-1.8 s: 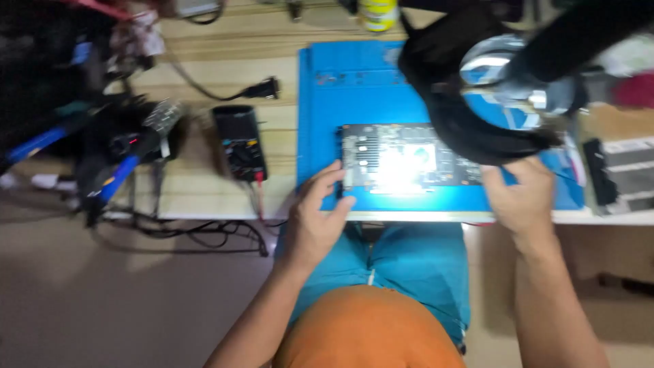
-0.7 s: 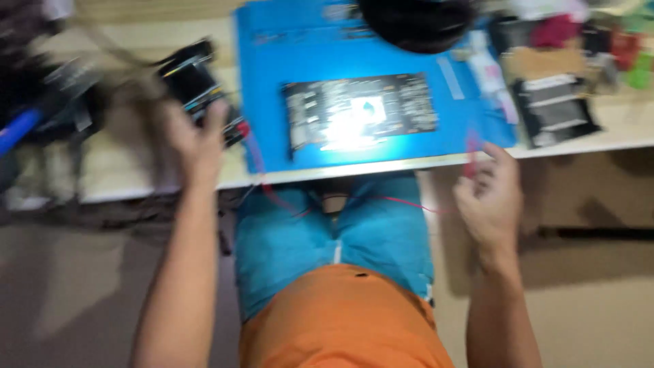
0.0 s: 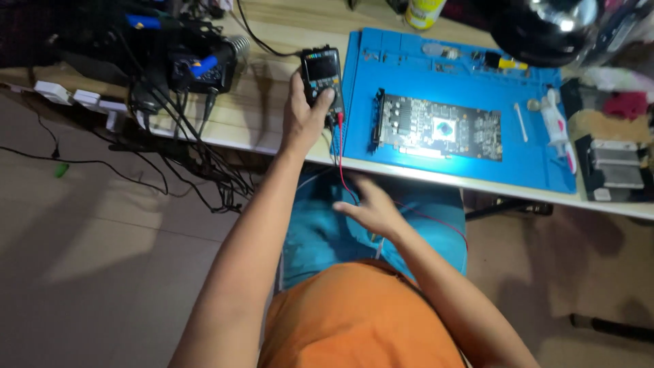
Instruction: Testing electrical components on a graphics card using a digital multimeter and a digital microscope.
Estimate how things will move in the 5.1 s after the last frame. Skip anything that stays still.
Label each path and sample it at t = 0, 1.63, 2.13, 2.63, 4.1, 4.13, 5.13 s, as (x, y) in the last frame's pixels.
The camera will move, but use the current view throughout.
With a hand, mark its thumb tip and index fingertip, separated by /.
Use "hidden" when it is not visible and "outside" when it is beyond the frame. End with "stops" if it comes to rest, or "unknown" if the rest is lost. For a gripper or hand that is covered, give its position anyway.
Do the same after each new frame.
black digital multimeter: (324, 84) (326, 76) (325, 73) (329, 72) (328, 80) stops
red test probe: hidden hidden hidden (495, 308) (495, 255) (502, 256) (469, 269)
black test probe: hidden hidden hidden hidden (349, 206) (347, 197) (363, 119)
left hand: (334, 89)/(309, 66) (337, 94)/(313, 95) (332, 90)/(324, 85) (333, 89)/(328, 99) (380, 187)/(390, 183) (369, 174)/(378, 168) (371, 123)/(371, 120)

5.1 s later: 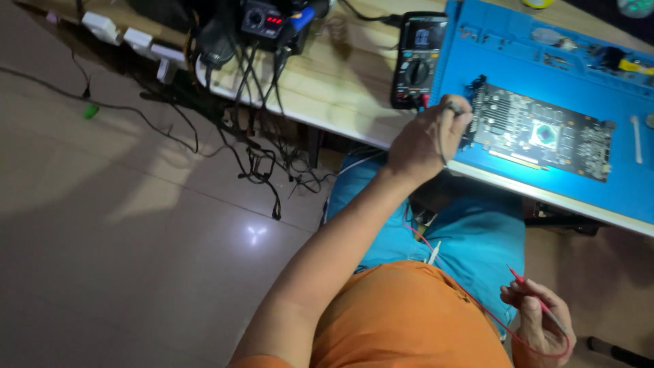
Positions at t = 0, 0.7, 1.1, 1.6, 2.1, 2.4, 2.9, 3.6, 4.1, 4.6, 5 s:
red test probe: (533, 293) (498, 261) (478, 247) (488, 264) (505, 272) (502, 273) (607, 230) (571, 157) (552, 161) stops
black test probe: (457, 109) (456, 107) (459, 117) (453, 117) (466, 113) (470, 105) (458, 107) (464, 105) (463, 107) (459, 108) (457, 112)
left hand: (467, 117)/(465, 112) (464, 119)/(460, 116) (457, 125)/(465, 127) (469, 120)/(468, 119) (473, 109)/(463, 112) (485, 105)/(470, 106) (477, 109)/(473, 111) (482, 107)/(477, 111) (480, 109)/(476, 112) (479, 111)/(472, 111) (479, 117)/(472, 117)
right hand: (532, 295)/(524, 282) (494, 261)/(493, 245) (477, 251)/(474, 236) (486, 261)/(480, 250) (497, 264)/(489, 252) (495, 266)/(490, 255) (585, 222)/(584, 209) (547, 149)/(555, 146) (528, 152)/(532, 149) (524, 150)/(529, 147) (524, 156)/(527, 150)

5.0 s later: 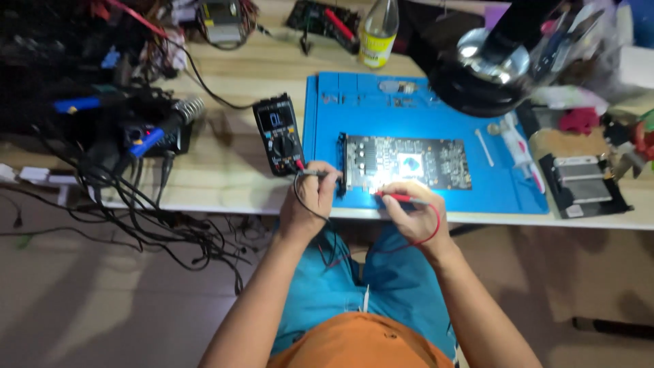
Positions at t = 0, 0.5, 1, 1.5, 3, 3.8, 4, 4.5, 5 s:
red test probe: (403, 198) (456, 169) (561, 77) (522, 91) (510, 109) (514, 106) (515, 103) (519, 102) (559, 149)
black test probe: (318, 174) (318, 177) (330, 199) (329, 201) (335, 193) (331, 204) (330, 204) (330, 188) (317, 178)
digital microscope with ring light: (484, 70) (484, 70) (470, 70) (437, 97) (439, 106) (436, 100) (435, 100) (437, 100) (447, 97)
left hand: (334, 174)/(334, 174) (332, 178)/(332, 177) (346, 194)/(340, 184) (341, 196)/(339, 186) (345, 195)/(353, 171) (344, 191)/(353, 169) (343, 191)/(353, 169) (347, 185)/(340, 175) (328, 176)/(324, 164)
right hand: (382, 196)/(383, 190) (447, 173)/(435, 171) (493, 53)/(535, 7) (463, 73)/(503, 32) (456, 82)/(498, 35) (453, 82)/(491, 39) (452, 80)/(491, 34) (459, 82)/(497, 37) (536, 117)/(578, 78)

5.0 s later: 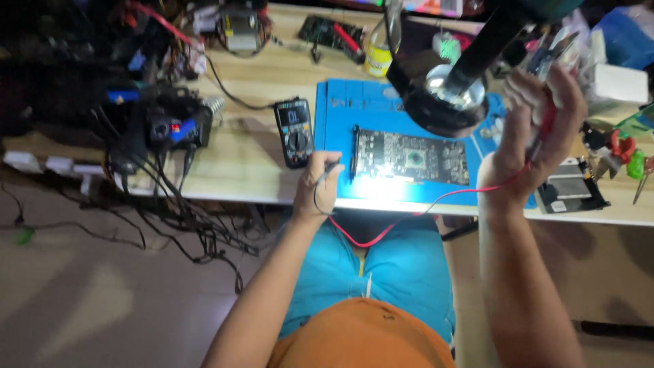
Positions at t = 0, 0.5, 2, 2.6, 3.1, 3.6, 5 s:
red test probe: (543, 131) (418, 182) (404, 183) stops
right hand: (524, 105)/(556, 73) (407, 179)/(404, 161) (391, 183)/(390, 178) stops

